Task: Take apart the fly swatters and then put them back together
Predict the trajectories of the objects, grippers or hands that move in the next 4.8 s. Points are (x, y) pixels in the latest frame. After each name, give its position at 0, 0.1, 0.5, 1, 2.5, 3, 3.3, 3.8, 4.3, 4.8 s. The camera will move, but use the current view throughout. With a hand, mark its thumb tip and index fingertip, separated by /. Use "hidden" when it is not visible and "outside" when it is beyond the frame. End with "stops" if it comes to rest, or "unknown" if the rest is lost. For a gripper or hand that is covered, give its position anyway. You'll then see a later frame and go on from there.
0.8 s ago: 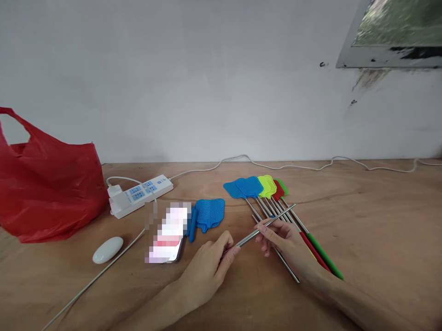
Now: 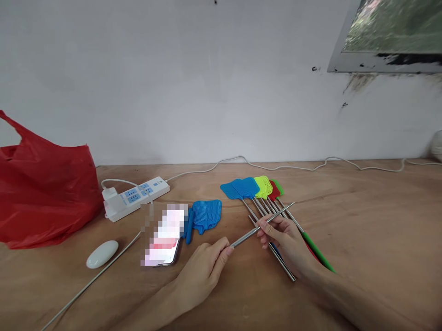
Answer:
telescopic metal rod: (247, 235) (248, 233) (248, 233) (245, 234) (250, 244) (254, 239) (253, 242) (249, 242) (240, 251) (233, 257)
right hand: (260, 221)/(259, 226) (265, 216)/(263, 220) (268, 212)/(262, 221) (284, 204)/(277, 211) (259, 225)/(252, 237) (277, 206)/(270, 217) (283, 205)/(277, 214) (281, 208)/(268, 211) (264, 222)/(252, 231) (259, 227)/(248, 234)

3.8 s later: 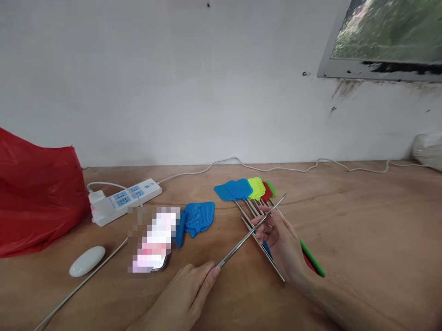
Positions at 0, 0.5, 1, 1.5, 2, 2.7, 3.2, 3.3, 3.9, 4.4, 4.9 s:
telescopic metal rod: (240, 245) (230, 255) (223, 260) (223, 248) (219, 249) (216, 247) (201, 259) (201, 263) (233, 259) (256, 245) (258, 246)
left hand: (218, 270)/(211, 297) (219, 268)/(210, 297) (221, 266)/(212, 293) (222, 253)/(217, 275) (220, 250)/(211, 272) (217, 246)/(214, 260) (209, 244)/(201, 257) (209, 244)/(201, 259) (216, 247)/(219, 256) (210, 249)/(212, 258) (210, 250)/(211, 259)
right hand: (271, 211)/(259, 214) (254, 225)/(243, 234) (248, 230)/(238, 237) (249, 238)/(236, 228) (248, 239)/(245, 215) (250, 235)/(251, 212) (249, 236)/(245, 226) (251, 234)/(247, 227) (256, 230)/(255, 233) (251, 239)/(258, 244) (257, 243)/(264, 244)

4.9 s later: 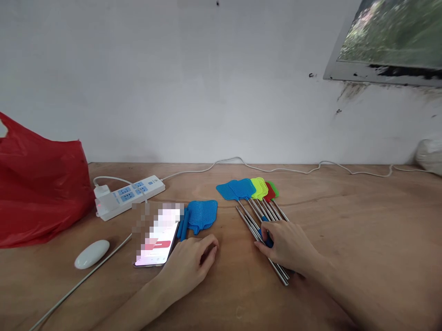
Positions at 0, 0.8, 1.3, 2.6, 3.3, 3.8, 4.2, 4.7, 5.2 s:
telescopic metal rod: (261, 245) (245, 222) stops
blue fly swatter head: (243, 188) (243, 188) (243, 188) (202, 222) (213, 244) (212, 244) (190, 232) (207, 236) (201, 216)
telescopic metal rod: (256, 210) (256, 210) (257, 211) (246, 219) (263, 242) (266, 244) (279, 239) (272, 230) (272, 237)
blue handle grip: (275, 230) (275, 230) (271, 228) (274, 219) (298, 243) (303, 248) (319, 250) (309, 247) (304, 252)
left hand: (214, 247)/(215, 256) (213, 247)/(214, 256) (213, 249)/(214, 255) (202, 220)/(193, 199) (219, 235)/(216, 244) (219, 235)/(217, 240) (197, 221)/(196, 223) (206, 230)/(204, 232) (191, 221)/(207, 214)
right hand: (260, 242)/(267, 243) (265, 226)/(267, 227) (265, 224)/(267, 224) (263, 221)/(264, 219) (246, 243)/(243, 246) (248, 245)/(247, 253) (260, 236)/(258, 243) (253, 226)/(254, 234) (254, 232)/(255, 239)

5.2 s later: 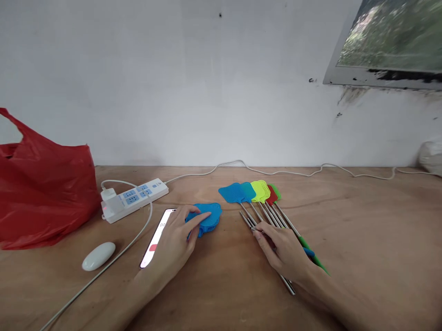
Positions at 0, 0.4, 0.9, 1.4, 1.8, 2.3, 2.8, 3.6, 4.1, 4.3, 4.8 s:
telescopic metal rod: (276, 239) (276, 240) (274, 243) (275, 243) (279, 240) (275, 229) (243, 238) (245, 238) stops
blue handle grip: (308, 253) (309, 252) (308, 253) (310, 253) (316, 251) (276, 266) (231, 252) (229, 250) (225, 250) (227, 249) (232, 247)
left hand: (195, 223)/(210, 217) (202, 231)/(211, 224) (188, 228)/(206, 224) (218, 242)/(223, 232) (208, 232)/(211, 231) (219, 237)/(221, 244) (232, 253)/(224, 262) (228, 249)/(225, 262) (229, 252)/(226, 261) (228, 252)/(223, 264) (230, 250)/(220, 269)
right hand: (257, 234)/(258, 241) (257, 237)/(257, 244) (256, 239)/(256, 246) (254, 240)/(257, 250) (259, 235)/(259, 243) (278, 198)/(273, 208) (257, 219)/(252, 226) (249, 231)/(248, 237) (251, 229)/(249, 235) (252, 229)/(249, 235) (257, 227)/(251, 233)

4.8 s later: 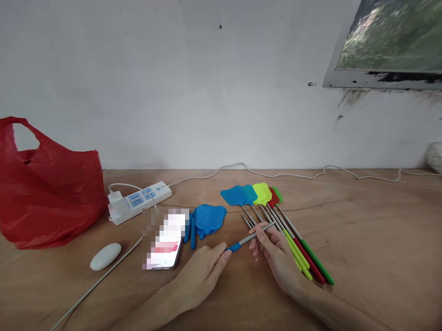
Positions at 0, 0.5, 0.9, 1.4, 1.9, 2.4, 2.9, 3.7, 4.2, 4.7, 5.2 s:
telescopic metal rod: (249, 238) (249, 235) (263, 229) (260, 231) (259, 231) (255, 235) (246, 231) (241, 247) (242, 246) (244, 245) (246, 246)
blue handle grip: (233, 248) (226, 249) (217, 247) (198, 236) (194, 232) (189, 236) stops
left hand: (231, 251)/(222, 270) (228, 244)/(215, 266) (223, 242)/(208, 263) (206, 234)/(209, 230) (196, 228)/(199, 218) (223, 254)/(228, 250) (225, 244)/(228, 249) (227, 251)/(220, 264) (230, 248)/(217, 268) (233, 248)/(221, 273) (233, 251)/(224, 274)
right hand: (258, 229)/(252, 235) (262, 224)/(255, 231) (277, 216)/(271, 223) (272, 217)/(267, 224) (270, 218)/(265, 225) (263, 222)/(258, 231) (266, 218)/(255, 226) (252, 236)/(267, 250) (256, 232)/(271, 247) (266, 225)/(277, 245) (260, 228)/(271, 249)

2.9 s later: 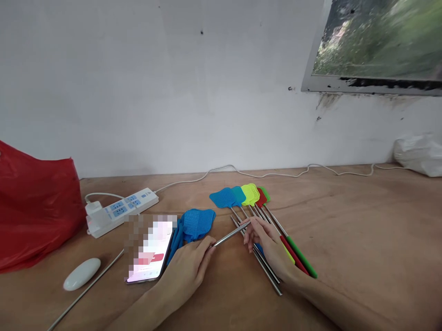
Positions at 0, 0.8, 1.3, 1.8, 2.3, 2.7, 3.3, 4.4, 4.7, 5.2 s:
telescopic metal rod: (233, 234) (229, 250) (230, 249) (231, 249) (233, 249) (232, 249) (238, 242) (246, 241) (244, 241) (249, 233)
left hand: (213, 249)/(216, 253) (215, 256)/(209, 271) (217, 253)/(205, 275) (220, 253)/(208, 279) (221, 256)/(212, 281) (220, 253)/(206, 276) (218, 258)/(205, 279) (221, 263)/(204, 291) (221, 262)/(214, 291) (222, 258)/(204, 292)
right hand: (251, 219)/(242, 229) (239, 239)/(254, 252) (242, 234)/(258, 248) (251, 226)/(263, 245) (246, 230)/(258, 250) (246, 226)/(259, 248) (264, 207)/(276, 229) (271, 207)/(280, 230) (243, 234)/(239, 240) (251, 226)/(247, 236)

